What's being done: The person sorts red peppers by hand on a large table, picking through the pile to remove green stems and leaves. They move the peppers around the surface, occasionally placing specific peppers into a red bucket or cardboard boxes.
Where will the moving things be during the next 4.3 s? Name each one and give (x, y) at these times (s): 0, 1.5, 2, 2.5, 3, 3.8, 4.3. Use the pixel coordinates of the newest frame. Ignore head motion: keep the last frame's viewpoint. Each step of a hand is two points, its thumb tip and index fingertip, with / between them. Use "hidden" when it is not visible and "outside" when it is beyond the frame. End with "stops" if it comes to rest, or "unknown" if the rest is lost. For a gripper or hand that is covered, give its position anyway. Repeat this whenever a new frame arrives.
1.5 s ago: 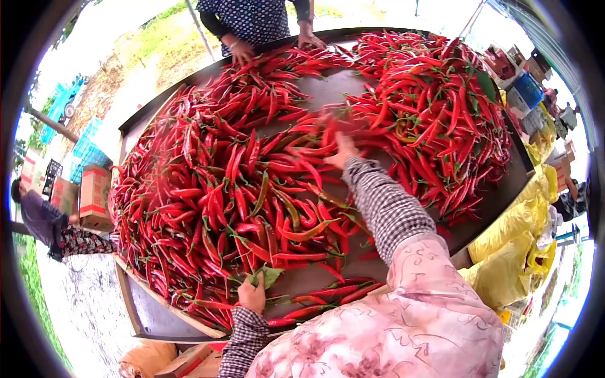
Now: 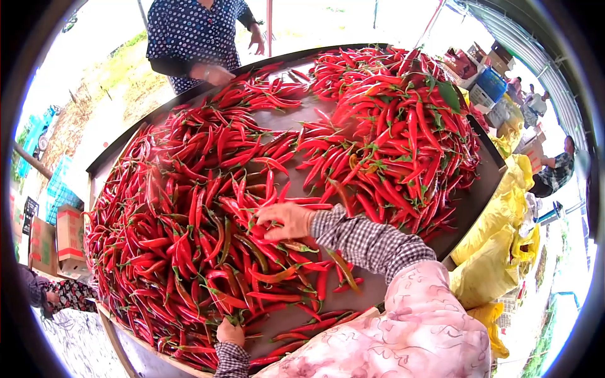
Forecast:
bunch of green leaves and stems: (233, 320) (236, 320) (236, 319) (192, 364) outside hidden hidden
left hand: (239, 322)/(232, 321) (239, 323)/(233, 320) (238, 324)/(233, 320) (179, 364)/(186, 360) outside outside (237, 350)/(231, 347)
right hand: (268, 237)/(261, 224) (258, 273)/(236, 244) (255, 270)/(235, 232) (257, 254)/(238, 217) (257, 245)/(237, 216) (255, 248)/(235, 217) (247, 261)/(224, 241)

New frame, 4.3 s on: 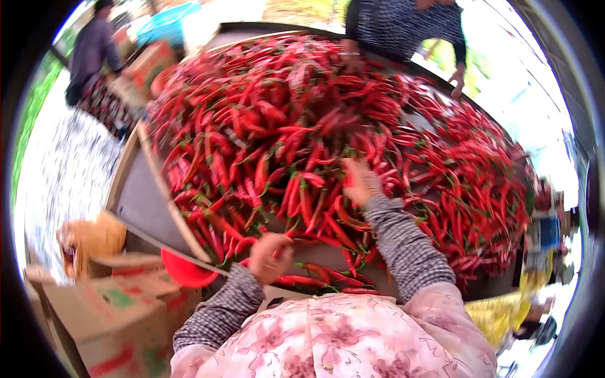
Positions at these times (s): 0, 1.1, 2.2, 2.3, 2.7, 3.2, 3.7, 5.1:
bunch of green leaves and stems: hidden hidden hidden hidden hidden hidden (360, 189) (362, 243)
yellow pepper: hidden hidden (336, 189) (336, 189) (346, 189) hidden hidden (324, 199)
left hand: (289, 249)/(289, 242) (301, 219)/(318, 210) (288, 209)/(304, 190) (286, 211)/(304, 191) (341, 227)/(350, 212) (373, 179)/(380, 173) (356, 192)/(353, 187) (362, 227)/(365, 233)
right hand: (348, 188)/(346, 160) (338, 189)/(351, 183) (365, 213)/(369, 201) (362, 215)/(369, 203) (407, 180)/(412, 175) (361, 215)/(361, 213) (419, 239)/(423, 234) (400, 260)/(404, 249)

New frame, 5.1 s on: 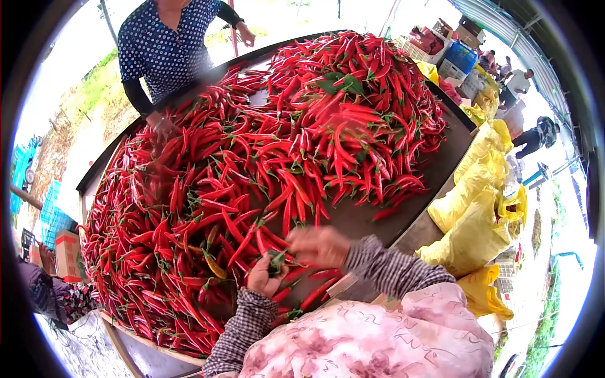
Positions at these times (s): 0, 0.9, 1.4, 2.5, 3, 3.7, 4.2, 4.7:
bunch of green leaves and stems: (275, 264) (234, 265) (244, 283) (197, 240) (255, 264) (276, 281) (285, 273) (200, 188)
left hand: (263, 253)/(270, 254) (226, 253)/(231, 254) (246, 277)/(245, 276) (188, 245)/(205, 258) (248, 263)/(259, 276) (282, 278)/(286, 281) (290, 275)/(289, 275) (203, 196)/(206, 197)
right hand: (301, 259)/(295, 248) (280, 266)/(264, 256) (359, 138)/(376, 129) (314, 170)/(312, 163) (271, 240)/(276, 231) (313, 197)/(330, 179) (259, 250)/(246, 225) (305, 171)/(328, 156)

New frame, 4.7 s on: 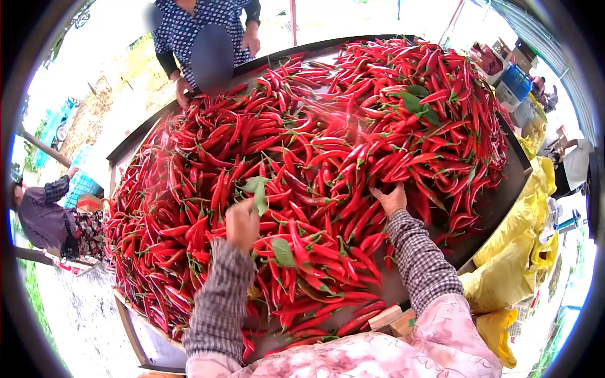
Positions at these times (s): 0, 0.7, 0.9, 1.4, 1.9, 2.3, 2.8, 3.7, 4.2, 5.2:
bunch of green leaves and stems: (254, 194) (210, 200) (224, 258) (252, 271) (256, 270) (250, 271) (266, 284) (317, 274) (312, 293) (298, 282)
left hand: (257, 205)/(260, 205) (208, 196)/(211, 196) (238, 259)/(236, 256) (252, 265)/(254, 263) (259, 257)/(261, 263) (249, 261)/(252, 269) (273, 276)/(273, 279) (323, 265)/(329, 265) (319, 284)/(325, 284) (316, 282)/(312, 284)
right hand: (371, 189)/(395, 176) (314, 152)/(330, 157) (275, 153)/(283, 150) (220, 226)/(223, 189) (426, 230)/(446, 209) (372, 244)/(374, 236) (407, 226)/(408, 222) (358, 281)/(357, 279) (391, 143)/(388, 140) (379, 165)/(382, 162)

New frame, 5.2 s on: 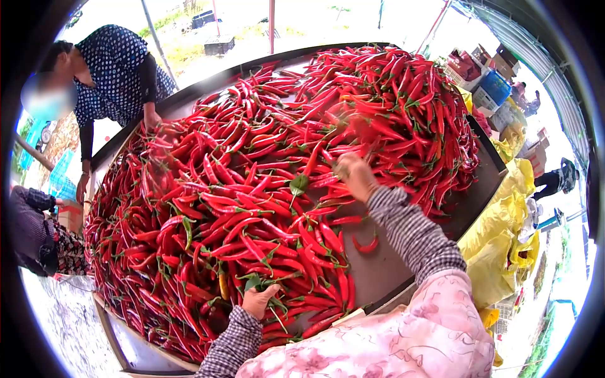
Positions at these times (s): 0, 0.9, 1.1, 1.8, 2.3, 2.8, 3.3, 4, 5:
bunch of green leaves and stems: (259, 284) (271, 288) (259, 290) outside outside outside hidden hidden hidden
left hand: (276, 285)/(273, 286) (276, 273)/(295, 271) (261, 275)/(268, 286) outside outside outside outside (201, 372)/(194, 373) unknown
right hand: (336, 171)/(339, 168) (277, 307)/(280, 278) (300, 305)/(291, 287) (285, 241)/(302, 217) (324, 225)/(296, 228) (323, 217)/(297, 224) (294, 233)/(290, 215) (274, 242)/(270, 223) (266, 249)/(264, 228)

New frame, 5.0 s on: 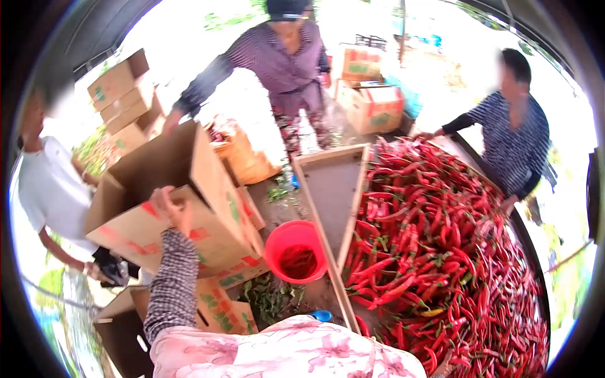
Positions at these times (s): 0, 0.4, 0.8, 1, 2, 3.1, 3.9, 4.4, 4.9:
open cardboard box with red tape: (172, 200) (169, 174) (169, 98) (377, 131) (377, 131) (377, 131) (377, 131) hidden hidden
handful of red peppers: hidden hidden hidden hidden hidden hidden (455, 302) (436, 274) (440, 355)
left hand: (182, 200)/(172, 189) (184, 202)/(172, 186) (194, 130)/(184, 126) (287, 211)/(281, 203) (338, 268)/(338, 262) (339, 266)/(340, 262) (403, 253)/(414, 249) (407, 245)/(413, 237) (399, 275)/(421, 263)
right hand: (436, 333)/(455, 332) (439, 334)/(458, 333) (440, 338)/(460, 337) (441, 339)/(460, 339) (444, 364)/(457, 362) (449, 354)/(455, 367) (451, 303)/(458, 301) (423, 269)/(437, 268) (441, 349)/(452, 353)

